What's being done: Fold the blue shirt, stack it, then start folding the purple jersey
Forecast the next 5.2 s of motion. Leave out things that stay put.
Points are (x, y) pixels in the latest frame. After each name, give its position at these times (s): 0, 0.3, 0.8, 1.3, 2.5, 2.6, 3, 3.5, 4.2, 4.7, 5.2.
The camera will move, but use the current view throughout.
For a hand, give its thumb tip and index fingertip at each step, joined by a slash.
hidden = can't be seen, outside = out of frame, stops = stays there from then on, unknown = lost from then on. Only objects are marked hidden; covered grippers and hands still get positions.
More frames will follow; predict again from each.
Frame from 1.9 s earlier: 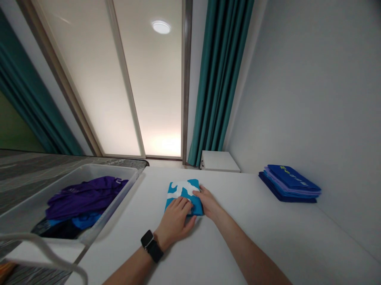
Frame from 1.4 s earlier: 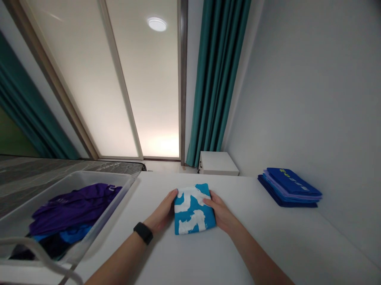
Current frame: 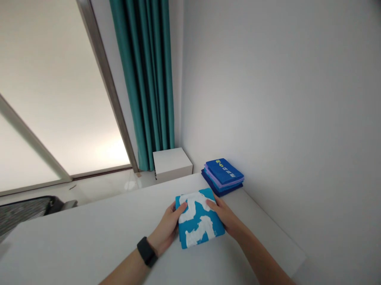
folded turquoise shirt with white print: (199, 217) (210, 212) (226, 169) (224, 164) (226, 164) (226, 163) (225, 160) (226, 159) (225, 163) (226, 162) (226, 158)
left hand: (190, 203)/(191, 201) (201, 197)/(201, 195) (215, 160)/(214, 162) (214, 158)/(216, 160) (219, 163)/(208, 154) (220, 165)/(209, 155) (225, 175)/(223, 164) (223, 173)/(223, 169) (212, 160)/(210, 159) (211, 163)/(206, 158) (224, 170)/(219, 176)
right hand: (206, 200)/(203, 194) (220, 214)/(214, 204) (239, 168)/(239, 164) (244, 172)/(242, 167) (245, 175)/(242, 167) (247, 176)/(243, 167) (245, 178)/(235, 168) (245, 174)/(237, 163) (246, 177)/(238, 165) (229, 177)/(223, 165) (225, 171)/(220, 165)

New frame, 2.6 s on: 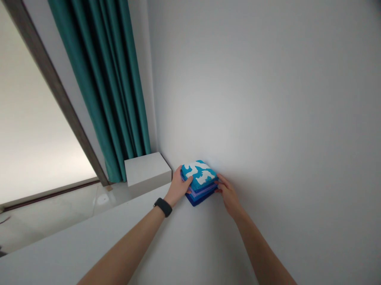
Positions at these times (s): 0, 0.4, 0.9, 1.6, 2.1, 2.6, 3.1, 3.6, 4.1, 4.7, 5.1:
left hand: (193, 176)/(182, 165) (198, 187)/(196, 174) (196, 185)/(196, 180) (185, 171)/(183, 169) (185, 173)/(180, 168) (197, 182)/(192, 188) (187, 176)/(188, 171) (202, 177)/(197, 169) (200, 179)/(194, 170) (192, 178)/(187, 168) (195, 179)/(188, 167)
right hand: (219, 183)/(216, 174) (218, 186)/(208, 176) (218, 181)/(210, 171) (219, 184)/(212, 172) (202, 188)/(195, 176) (198, 183)/(193, 176) (207, 189)/(201, 177) (205, 172)/(197, 165) (197, 173)/(193, 169) (208, 170)/(203, 164) (212, 192)/(213, 180)

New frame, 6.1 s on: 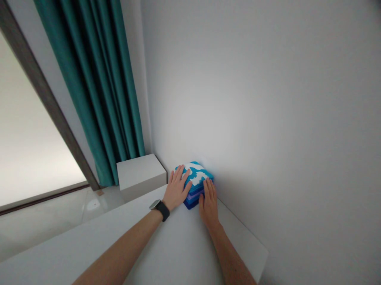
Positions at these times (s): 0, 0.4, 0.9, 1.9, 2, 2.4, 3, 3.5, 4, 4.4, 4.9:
left hand: (191, 182)/(191, 170) (199, 176)/(202, 170) (207, 175)/(200, 166) (183, 209)/(182, 190) (182, 211)/(182, 192) (180, 214)/(184, 199) (165, 224)/(170, 215) (127, 234)/(132, 226) outside/(41, 275) outside unknown
right hand: (203, 195)/(205, 181) (209, 193)/(211, 181) (211, 194)/(211, 181) (209, 197)/(209, 184) (209, 197)/(209, 184) (205, 204)/(206, 190) (191, 224)/(192, 211) (155, 231)/(156, 215) (90, 263)/(93, 241) outside unknown

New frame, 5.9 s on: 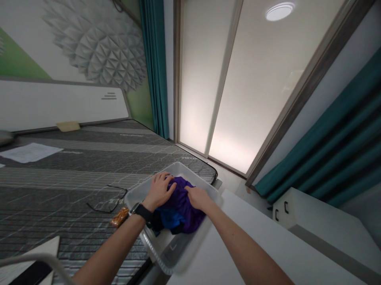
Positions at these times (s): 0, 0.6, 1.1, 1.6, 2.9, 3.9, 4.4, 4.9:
purple jersey: (182, 201) (186, 202) (200, 183) (192, 192) outside outside outside outside
left hand: (176, 185)/(175, 180) (179, 189)/(185, 187) (189, 205)/(192, 183) (185, 183)/(188, 170) outside outside outside/(293, 276) (275, 259)/(273, 251)
right hand: (189, 193)/(183, 190) (185, 206)/(186, 180) (208, 167)/(204, 162) (192, 198)/(192, 176) outside outside outside outside

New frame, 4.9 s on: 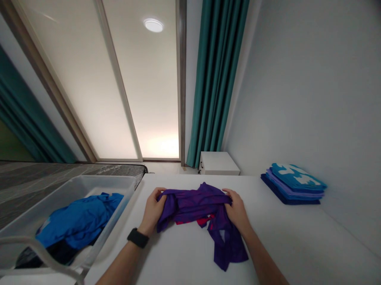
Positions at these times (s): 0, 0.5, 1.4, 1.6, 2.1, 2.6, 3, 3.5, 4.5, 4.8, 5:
purple jersey: (199, 211) (197, 211) (184, 208) (183, 206) (190, 210) (191, 211) (192, 207) (192, 209) (192, 210) (195, 221) (197, 227)
left hand: (167, 195)/(168, 192) (190, 223)/(194, 211) (193, 223)/(195, 215) (194, 219)/(194, 221) (175, 197)/(176, 202) (180, 203)/(184, 200) (169, 195)/(169, 192) (175, 199)/(177, 199) (170, 193)/(174, 188) (184, 202)/(189, 198) (192, 212)/(192, 196)
right hand: (226, 203)/(222, 190) (219, 206)/(212, 193) (216, 200)/(212, 200) (218, 199)/(213, 198) (216, 201)/(214, 190) (207, 214)/(197, 203) (227, 199)/(218, 195) (211, 203)/(208, 203) (213, 221)/(206, 214) (214, 216)/(204, 206) (213, 204)/(204, 202)

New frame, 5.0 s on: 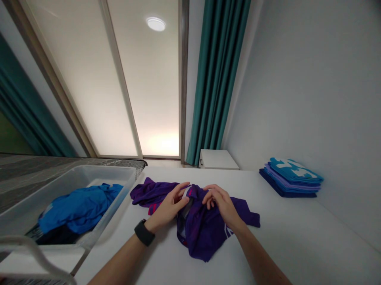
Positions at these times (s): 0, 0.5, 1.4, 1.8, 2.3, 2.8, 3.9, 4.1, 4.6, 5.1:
purple jersey: (195, 212) (198, 211) (208, 201) (198, 199) (193, 201) (181, 198) (209, 156) (209, 155) (198, 158) (196, 170)
left hand: (190, 197)/(191, 184) (187, 193)/(190, 190) (207, 224)/(203, 226) (171, 179)/(168, 181) (173, 187)/(175, 180) unknown
right hand: (211, 191)/(202, 190) (209, 192)/(207, 190) (218, 185)/(220, 184) (222, 186)/(223, 186) (234, 183)/(233, 183) (227, 183)/(223, 190) (235, 161)/(229, 158) (231, 160)/(225, 159) unknown

